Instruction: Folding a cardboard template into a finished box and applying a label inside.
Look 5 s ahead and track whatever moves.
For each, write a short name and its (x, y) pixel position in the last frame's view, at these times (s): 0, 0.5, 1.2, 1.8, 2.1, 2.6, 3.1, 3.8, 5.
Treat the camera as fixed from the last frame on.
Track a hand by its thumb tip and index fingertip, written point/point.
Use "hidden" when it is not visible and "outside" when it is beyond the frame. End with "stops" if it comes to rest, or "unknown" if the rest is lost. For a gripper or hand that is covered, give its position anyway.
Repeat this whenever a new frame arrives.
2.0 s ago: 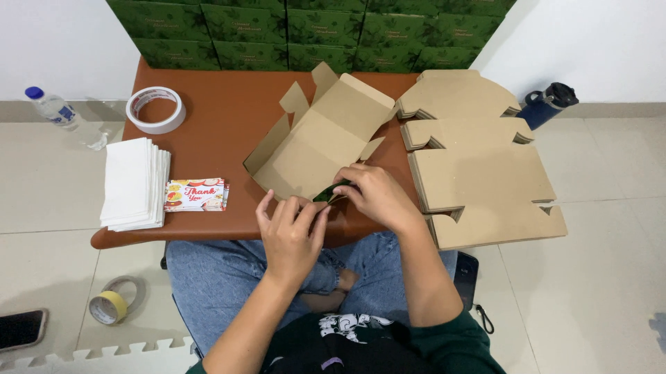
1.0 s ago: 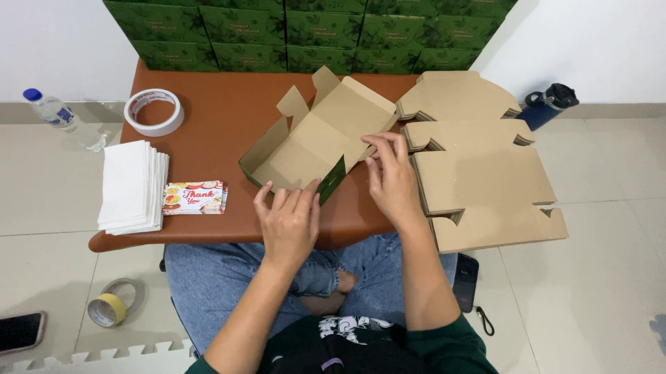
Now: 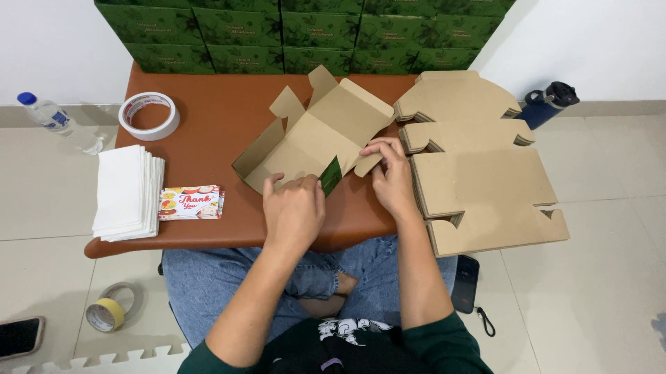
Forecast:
left hand: (316, 183)/(314, 188) (320, 185)/(319, 187) (324, 188)/(324, 188) (325, 187)/(326, 190) (322, 191)/(325, 192) (328, 214)/(330, 203) (261, 196)/(293, 177) (282, 178)/(283, 181) (299, 205)/(301, 197)
right hand: (375, 166)/(362, 156) (352, 163)/(345, 163) (347, 168)/(335, 169) (347, 173)/(335, 180) (350, 177)/(331, 177) (366, 176)/(341, 147) (386, 176)/(369, 161) (329, 199)/(322, 194) (368, 200)/(355, 193)

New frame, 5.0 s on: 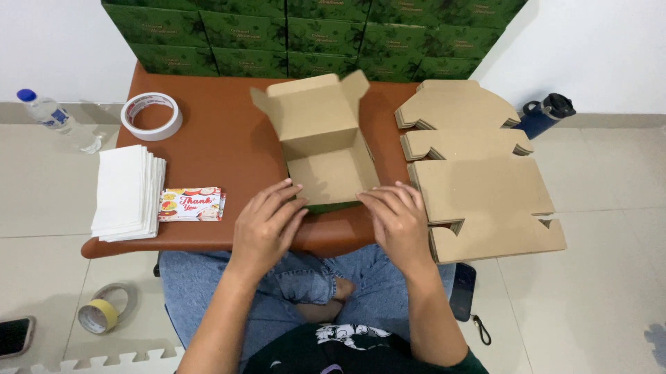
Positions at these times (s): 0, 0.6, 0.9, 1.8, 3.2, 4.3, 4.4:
green and brown cardboard box: (321, 148) (333, 152) (329, 143) stops
thank you card: (189, 205) (189, 205) (189, 205) (185, 202) (335, 156) (332, 175) (332, 175)
left hand: (303, 208)/(306, 200) (296, 202)/(296, 200) (199, 215)/(193, 198) (192, 235)/(184, 215) (307, 154)/(305, 130) (307, 159)/(312, 161) (308, 159)/(313, 161)
right hand: (371, 205)/(359, 198) (371, 199)/(353, 191) (260, 229)/(247, 221) (213, 209)/(204, 204) (360, 154)/(359, 135) (350, 155)/(348, 160) (350, 154)/(348, 158)

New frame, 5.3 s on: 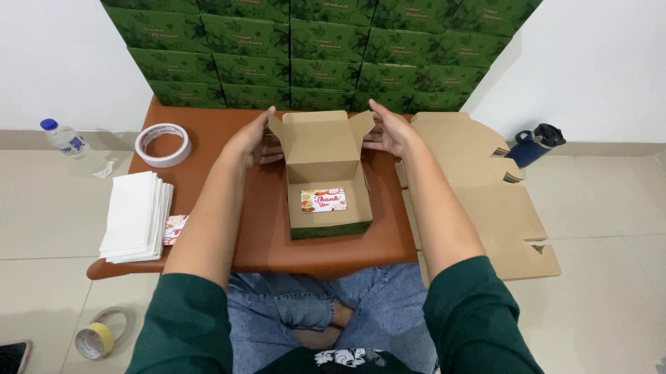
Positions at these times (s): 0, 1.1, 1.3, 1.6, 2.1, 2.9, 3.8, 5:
green and brown cardboard box: (326, 175) (336, 210) (336, 210) (333, 207) (332, 204) (332, 203) (378, 160) outside
left hand: (274, 106)/(283, 130) (293, 225)/(301, 189) (308, 234)/(303, 192) (309, 235)/(309, 210) (309, 233)/(316, 214) (310, 233)/(318, 217) (329, 204)/(322, 173) outside
right hand: (371, 99)/(362, 115) (378, 202)/(376, 178) (367, 220)/(369, 188) (368, 222)/(366, 201) (369, 224)/(366, 208) (369, 227)/(368, 218) (411, 212)/(419, 178) outside

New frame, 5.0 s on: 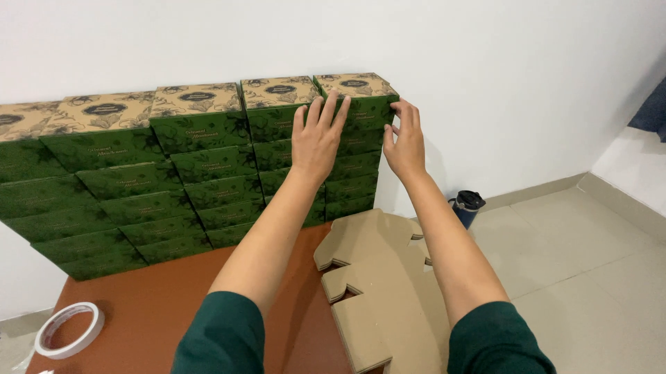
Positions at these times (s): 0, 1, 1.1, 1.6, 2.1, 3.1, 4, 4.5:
flat cardboard box template: (387, 296) (387, 296) (387, 296) (387, 296) (387, 296) (398, 306) (372, 327) (239, 370)
left hand: (336, 128)/(349, 97) (313, 249)/(312, 227) (291, 300)/(291, 277) outside outside outside outside outside
right hand: (390, 126)/(392, 106) (348, 248)/(343, 211) (322, 316)/(314, 277) outside outside outside outside/(422, 370) outside

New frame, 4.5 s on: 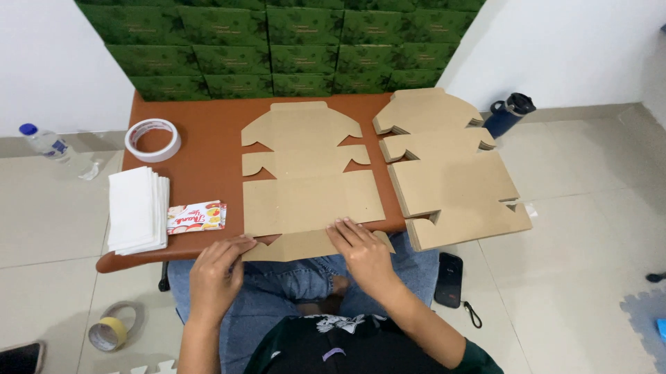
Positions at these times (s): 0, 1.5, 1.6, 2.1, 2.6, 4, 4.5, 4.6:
flat cardboard box template: (309, 182) (302, 165) (303, 165) (293, 175) (292, 173) (294, 169) (300, 175) (301, 173)
left hand: (240, 262)/(251, 243) (240, 215)/(237, 185) (251, 216)/(245, 187) (280, 256)/(281, 207) (246, 223)/(248, 218) (238, 191)/(233, 162) (252, 179)/(244, 138) (254, 180)/(244, 139)
right hand: (342, 245)/(332, 226) (246, 258)/(241, 211) (254, 254)/(246, 208) (333, 244)/(333, 194) (373, 204)/(362, 198) (301, 178)/(304, 155) (342, 173)/(347, 136) (345, 169)/(349, 137)

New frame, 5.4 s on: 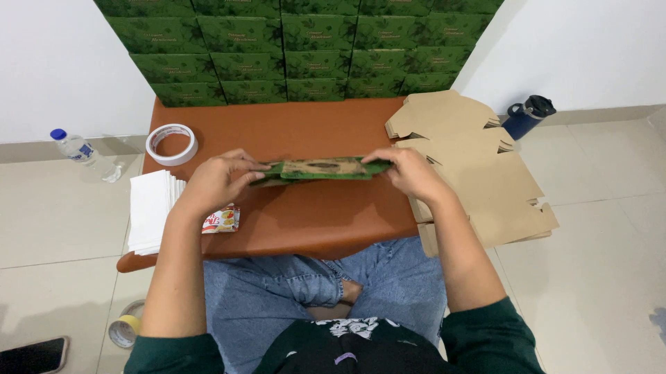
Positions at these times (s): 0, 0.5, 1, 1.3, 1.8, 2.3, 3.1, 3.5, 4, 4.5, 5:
flat cardboard box template: (321, 169) (318, 175) (318, 178) (313, 182) (312, 182) (311, 185) (314, 185) (317, 179) (314, 180) (307, 183) (313, 182)
left hand: (258, 178)/(262, 176) (261, 175)/(257, 172) (287, 182)/(290, 164) (306, 182)/(298, 162) (299, 156)/(292, 142) (275, 151)/(271, 133) (309, 176)/(304, 170) (315, 178)/(311, 153) (302, 170)/(299, 144) (278, 172)/(253, 159) (298, 190)/(296, 167)
right hand: (392, 170)/(365, 162) (373, 169)/(369, 168) (362, 171)/(361, 142) (316, 187)/(316, 165) (320, 153)/(318, 138) (314, 165)/(311, 146) (338, 162)/(340, 143) (351, 164)/(362, 147) (318, 178)/(327, 158) (314, 148)/(323, 129) (315, 147)/(324, 128)

